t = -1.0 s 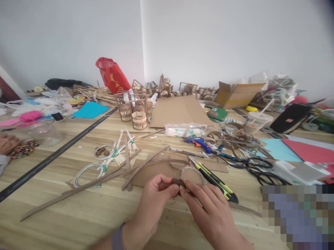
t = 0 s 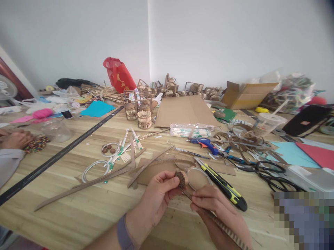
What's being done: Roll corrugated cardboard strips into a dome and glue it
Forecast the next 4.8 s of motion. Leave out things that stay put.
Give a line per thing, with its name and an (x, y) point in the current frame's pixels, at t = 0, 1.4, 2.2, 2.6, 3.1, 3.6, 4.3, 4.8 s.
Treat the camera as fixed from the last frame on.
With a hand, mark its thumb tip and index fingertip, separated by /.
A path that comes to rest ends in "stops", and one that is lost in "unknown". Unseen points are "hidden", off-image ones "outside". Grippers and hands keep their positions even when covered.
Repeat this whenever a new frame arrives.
rolled corrugated cardboard strip: (181, 180) (185, 196) (195, 214) (190, 206) (191, 205) (190, 221) (188, 209) (188, 206)
thin roll of white double-sided tape: (198, 179) (198, 179) (195, 183) (194, 175) (197, 178) (196, 193) (185, 181) (182, 178)
left hand: (183, 179)/(178, 180) (195, 209)/(194, 190) (200, 229)/(205, 214) (188, 214)/(199, 203) (198, 220)/(199, 200) outside/(203, 221) (185, 214)/(192, 209) (186, 210)/(191, 204)
right hand: (194, 202)/(192, 205) (194, 206)/(190, 205) (208, 197)/(204, 198) (220, 178)/(217, 171) (204, 184)/(202, 187) (207, 191)/(194, 180) (206, 185)/(195, 178) (201, 185)/(198, 188)

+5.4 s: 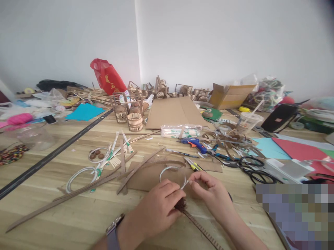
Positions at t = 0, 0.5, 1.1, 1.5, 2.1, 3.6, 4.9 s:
rolled corrugated cardboard strip: (181, 204) (175, 192) (175, 195) (176, 195) (177, 198) (176, 194) (175, 195)
thin roll of white double-sided tape: (173, 178) (169, 171) stops
small piece of white tape: (187, 183) (193, 182) (183, 189) (183, 190) (183, 189) (180, 191) (178, 189)
left hand: (177, 207)/(185, 203) (171, 197)/(179, 186) (179, 201)/(180, 195) (181, 201)/(181, 195) (179, 201)/(182, 197) (171, 197)/(172, 198) (170, 200)/(177, 187)
right hand: (192, 180)/(192, 183) (195, 181)/(194, 182) (183, 193)/(183, 190) (182, 191)/(184, 190) (183, 191)/(183, 189) (176, 196)/(173, 188) (183, 193)/(181, 200)

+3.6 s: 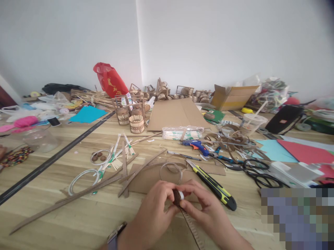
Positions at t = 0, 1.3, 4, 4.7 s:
small piece of white tape: (182, 195) (180, 193) (180, 193) (177, 189)
left hand: (172, 201)/(174, 202) (172, 204)/(179, 190) (177, 201)/(179, 188) (173, 198)/(176, 187)
right hand: (178, 200)/(174, 192) (185, 196)/(183, 204) unknown

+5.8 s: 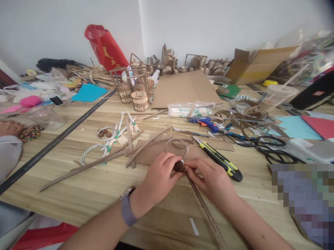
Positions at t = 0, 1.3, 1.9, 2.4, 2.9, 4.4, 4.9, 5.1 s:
rolled corrugated cardboard strip: (179, 167) (179, 166) (182, 168) (184, 170) (186, 175) (183, 170) (185, 166) (185, 167)
small piece of white tape: (183, 162) (183, 163) (187, 163) (190, 164) hidden hidden hidden hidden
left hand: (178, 169)/(183, 161) (176, 169)/(181, 161) (178, 169)/(182, 165) (181, 173)/(189, 162) (186, 182)/(190, 173) (182, 173)/(189, 164) (179, 169)/(189, 163) (180, 169)/(189, 157)
right hand: (188, 165)/(184, 170) (188, 166)/(185, 169) (188, 167)/(187, 173) (197, 162)/(197, 167) (238, 143)/(237, 142) (189, 167)/(191, 169) (184, 166)/(189, 178) (187, 164)/(189, 173)

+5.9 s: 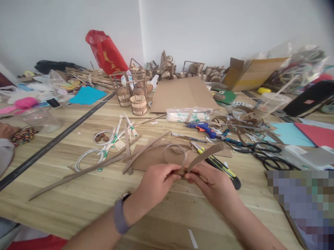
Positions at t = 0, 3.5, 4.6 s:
left hand: (176, 174)/(184, 171) (167, 196)/(167, 171) (175, 179)/(180, 184)
right hand: (188, 171)/(186, 179) (187, 173)/(188, 185) (187, 175)/(188, 187)

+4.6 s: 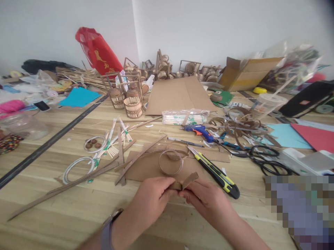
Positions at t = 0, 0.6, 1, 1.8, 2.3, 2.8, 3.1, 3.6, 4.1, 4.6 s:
rolled corrugated cardboard strip: (176, 187) (176, 180) (178, 186) (177, 180) (177, 186) (178, 190) (176, 190) stops
left hand: (170, 190)/(176, 195) (173, 180)/(178, 184) (170, 187)/(178, 186) (174, 185)/(177, 166) (189, 197)/(186, 179) (194, 206)/(193, 186) (194, 207)/(190, 182) (179, 197)/(178, 163) (191, 206)/(189, 180) (190, 204)/(185, 175)
right hand: (183, 189)/(184, 199) (182, 182)/(185, 196) (181, 186)/(181, 196) (180, 180)/(186, 196) (176, 192)/(180, 178) (183, 185)/(189, 196) (177, 194)/(181, 194) (178, 190)/(175, 178) (181, 197)/(178, 186) (180, 190)/(182, 193)

